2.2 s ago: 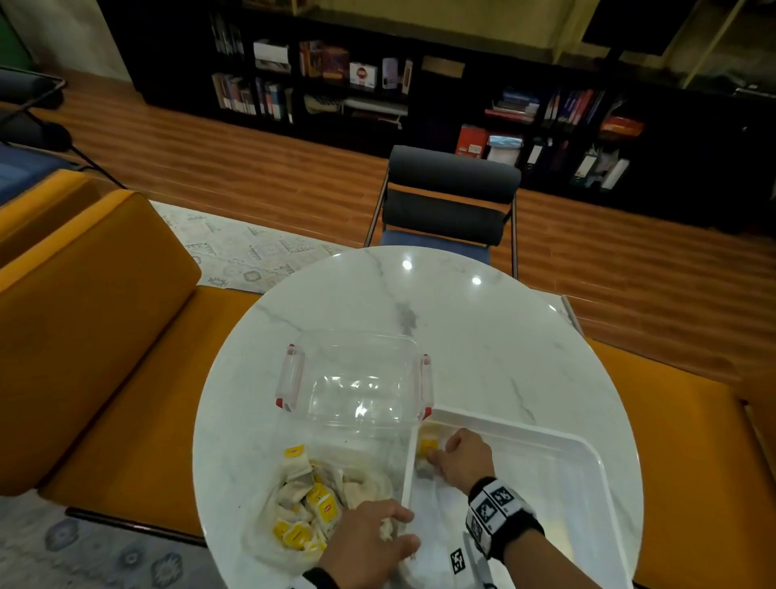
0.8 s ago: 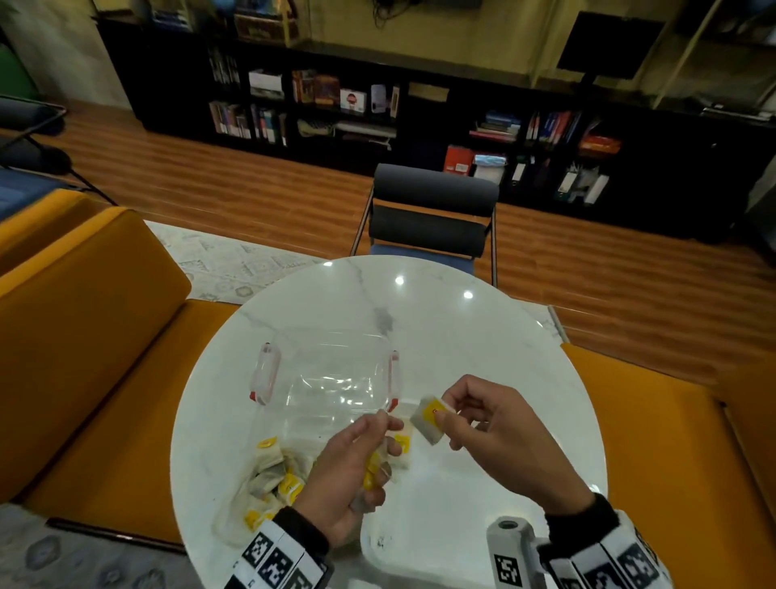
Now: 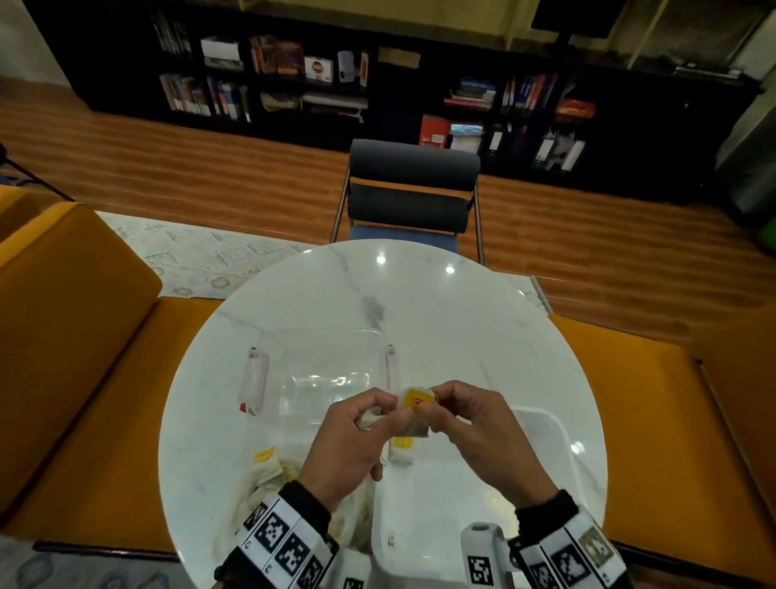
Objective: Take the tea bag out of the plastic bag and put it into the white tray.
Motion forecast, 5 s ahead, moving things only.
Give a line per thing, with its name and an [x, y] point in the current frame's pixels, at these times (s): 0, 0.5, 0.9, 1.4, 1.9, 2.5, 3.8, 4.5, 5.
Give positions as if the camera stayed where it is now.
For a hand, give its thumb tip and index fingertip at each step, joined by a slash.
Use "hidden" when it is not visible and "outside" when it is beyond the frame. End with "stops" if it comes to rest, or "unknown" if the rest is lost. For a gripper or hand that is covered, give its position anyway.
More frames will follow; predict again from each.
tea bag with yellow tag: [416, 407] [408, 459] [396, 457] hidden hidden hidden [398, 458] stops
tea bag with yellow tag: hidden hidden hidden [369, 476] [383, 500] [387, 498] [426, 430] [397, 481] [401, 486]
handful of tea bags: [370, 419] [352, 504] [335, 507] [362, 492] [386, 517] [383, 515] [356, 451] [363, 553] [348, 490]
left hand: [410, 409]/[404, 423] [383, 503]/[387, 509] [348, 449]/[366, 470] [373, 422]/[393, 422] [384, 443]/[408, 440] [398, 437]/[409, 445] [391, 446]/[397, 446] [390, 558]/[395, 532] [358, 435]/[385, 458]
right hand: [418, 404]/[419, 415] [415, 464]/[417, 462] [397, 461]/[417, 445] [374, 495]/[391, 472] [391, 514]/[371, 476] [393, 517]/[413, 510] [428, 433]/[439, 443] [409, 472]/[420, 465] [422, 452]/[419, 457]

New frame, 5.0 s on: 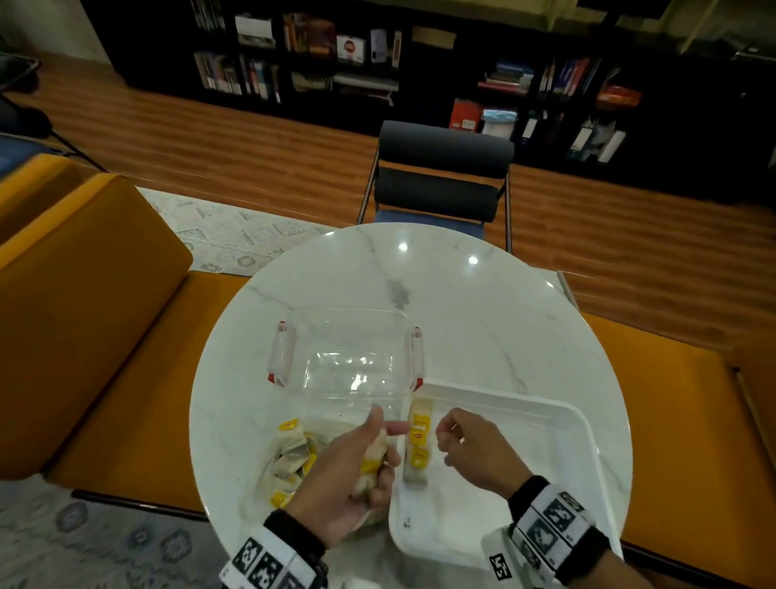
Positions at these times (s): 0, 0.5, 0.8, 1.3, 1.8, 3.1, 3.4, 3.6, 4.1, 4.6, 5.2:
tea bag with yellow tag: hidden [410, 434] [421, 432] [514, 370] [488, 355] [415, 483] stops
tea bag with yellow tag: hidden hidden hidden hidden hidden [431, 446] [452, 462] [461, 452] [537, 407] [552, 400] [544, 370]
plain tea bag: hidden hidden hidden hidden hidden hidden hidden [447, 483] [454, 438] hidden hidden
handful of tea bags: [371, 463] [398, 434] [418, 413] [459, 370] [431, 352] hidden hidden hidden hidden hidden hidden
left hand: [383, 411]/[409, 435] [390, 366]/[438, 382] [420, 390]/[448, 388] [520, 365]/[514, 363] [487, 348]/[477, 354] [392, 377]/[470, 419] [415, 383]/[494, 442] [433, 383]/[503, 446] [476, 406]/[497, 428] [457, 323]/[444, 368] [352, 329]/[330, 376]
right hand: [443, 433]/[440, 438] [434, 426]/[412, 411] [444, 441]/[460, 437] [522, 372]/[537, 370] [504, 364]/[491, 346] [451, 432]/[444, 421] [464, 463]/[427, 438] [472, 427]/[460, 433] [523, 380]/[520, 381] [528, 379]/[524, 378] [530, 346]/[522, 345]

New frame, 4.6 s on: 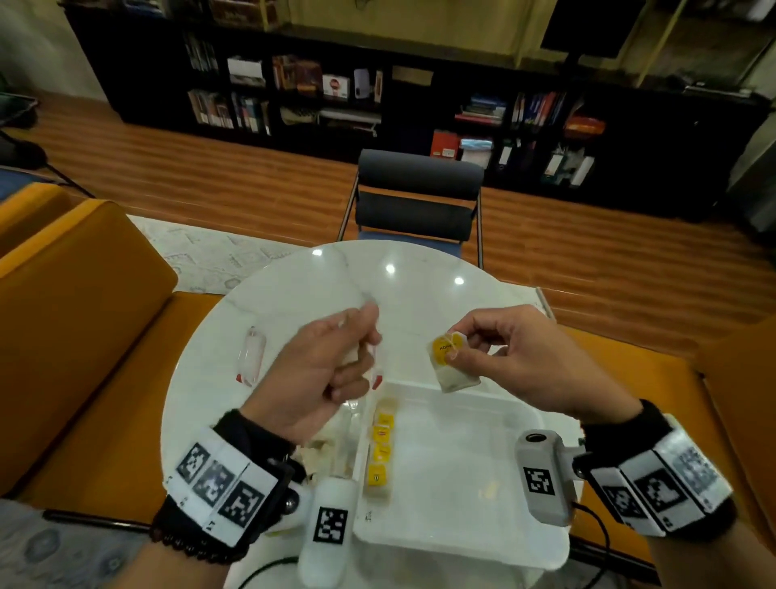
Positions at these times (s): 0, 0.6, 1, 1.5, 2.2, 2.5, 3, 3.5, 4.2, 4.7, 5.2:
tea bag with yellow tag: [452, 361] [449, 338] [414, 326] [408, 334] [392, 463] [376, 488] stops
plain tea bag: hidden hidden hidden hidden [322, 494] [324, 533] [307, 491] [373, 431] [415, 425] [400, 358] [393, 480]
left hand: [377, 302]/[369, 341] [297, 315]/[274, 353] [402, 328]/[396, 337] [393, 335]/[392, 342] [355, 497]/[360, 485] [354, 537]/[357, 510] [315, 434]/[345, 457] [370, 379]/[406, 406] [411, 398]/[417, 417] [394, 359]/[399, 368] [362, 497]/[363, 484]
right hand: [444, 351]/[442, 352] [449, 326]/[442, 325] [420, 327]/[414, 315] [428, 351]/[420, 323] [398, 470]/[404, 474] [389, 504]/[390, 499] [369, 499]/[394, 484] [393, 436]/[376, 389] [408, 403]/[414, 404] [404, 371]/[405, 362] [405, 481]/[414, 481]

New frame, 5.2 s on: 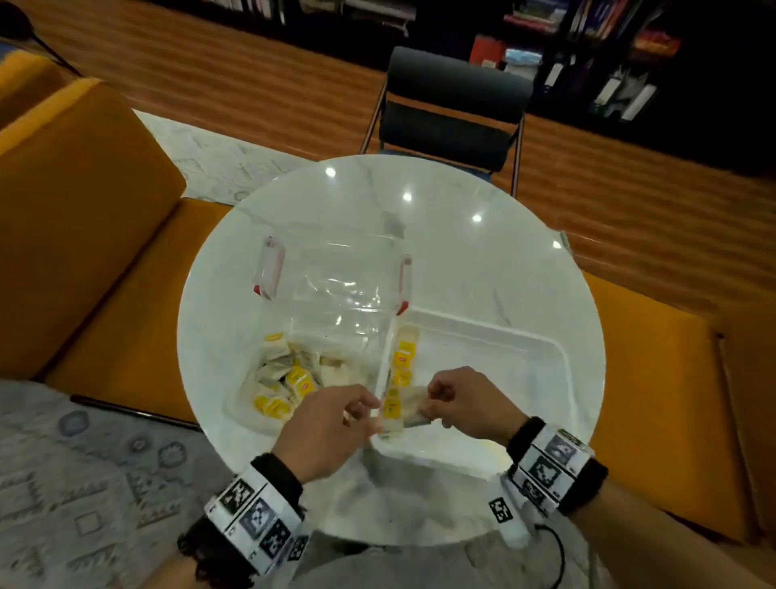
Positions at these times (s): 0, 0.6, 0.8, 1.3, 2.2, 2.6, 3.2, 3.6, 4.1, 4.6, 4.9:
plain tea bag: [413, 407] [392, 432] stops
clear plastic bag of tea bags: [297, 386] [297, 386] [297, 386] [297, 386] [286, 382] [285, 379] [291, 380] [263, 378] [257, 376] [282, 388] [288, 388]
handful of tea bags: hidden hidden hidden hidden hidden hidden [269, 366] [267, 382] [262, 340] [261, 360] [229, 370]
left hand: [381, 420]/[383, 408] [392, 466]/[391, 424] [393, 471]/[393, 435] [241, 356]/[235, 363] [255, 310]/[254, 312] [224, 292]/[234, 293] [266, 323]/[290, 341] [272, 321]/[305, 342] [258, 302]/[305, 316] [252, 302]/[299, 315] [243, 302]/[276, 328]
right hand: [424, 409]/[435, 410] [387, 439]/[418, 432] [387, 437]/[418, 414] [348, 354]/[375, 369] [324, 351]/[338, 369] [328, 345]/[344, 363] [267, 314]/[268, 320] [231, 316]/[229, 318] [223, 306]/[217, 311] [224, 320]/[246, 334] [213, 382]/[217, 380]

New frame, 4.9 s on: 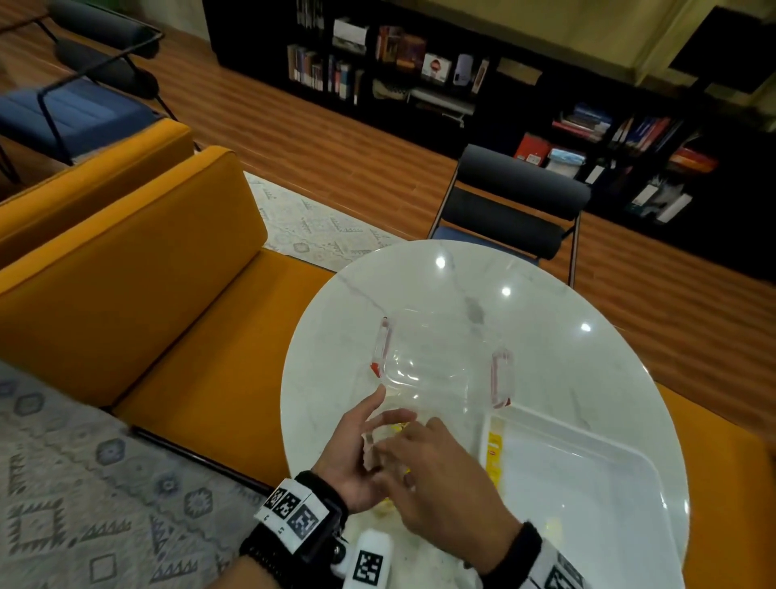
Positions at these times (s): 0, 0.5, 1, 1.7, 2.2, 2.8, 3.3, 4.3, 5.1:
handful of tea bags: [373, 452] [398, 468] [395, 470] [390, 464] [388, 348] [467, 324] [476, 347] [527, 370] hidden
tea bag with yellow tag: hidden hidden [387, 424] [440, 379] [475, 361] [513, 353] [536, 371] [594, 399] [545, 439]
left hand: [391, 387]/[418, 416] [388, 385]/[439, 434] [425, 416]/[441, 430] [434, 420]/[434, 437] [439, 321]/[447, 332] [532, 333]/[523, 335] [522, 333]/[522, 348] [579, 365]/[581, 372] [532, 549]/[529, 540]
right hand: [376, 468]/[370, 463] [386, 446]/[382, 428] [392, 419]/[403, 423] [449, 368]/[452, 383] [492, 360]/[489, 364] [468, 411]/[457, 405] [573, 426]/[580, 409] [578, 389]/[589, 406] [537, 446]/[550, 450]

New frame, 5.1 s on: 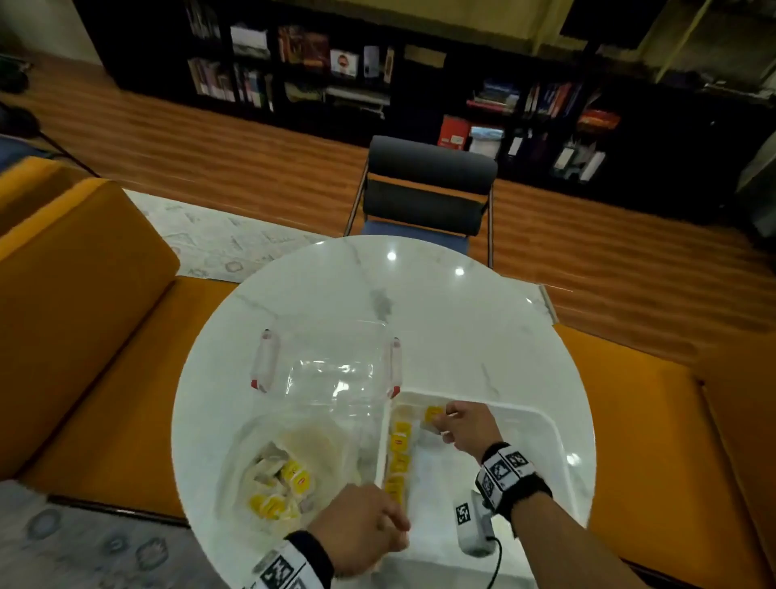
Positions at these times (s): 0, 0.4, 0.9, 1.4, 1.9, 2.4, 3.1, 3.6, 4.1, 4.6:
handful of tea bags: hidden hidden hidden hidden [371, 473] [382, 456] [398, 432] [368, 447] [372, 368] [388, 370]
tea bag with yellow tag: [434, 418] [420, 414] [424, 411] [421, 409] [416, 416] stops
tea bag with yellow tag: hidden hidden hidden hidden hidden [398, 409] [432, 398] [476, 363] [445, 366] [434, 378]
left hand: [410, 533]/[412, 524] [403, 546]/[398, 529] [410, 512]/[410, 497] [389, 547]/[397, 525] [393, 410]/[412, 433] [392, 381]/[409, 379] [411, 391]/[416, 408] [383, 361]/[395, 394] [445, 351]/[430, 363] [436, 366]/[437, 371]
right hand: [436, 425]/[444, 427] [416, 418]/[434, 424] [417, 422]/[426, 416] [425, 422]/[424, 409] [430, 417]/[430, 418] [399, 423]/[416, 439] [441, 394]/[438, 397] [489, 367]/[484, 366] [464, 383]/[459, 372] [452, 391]/[445, 381]

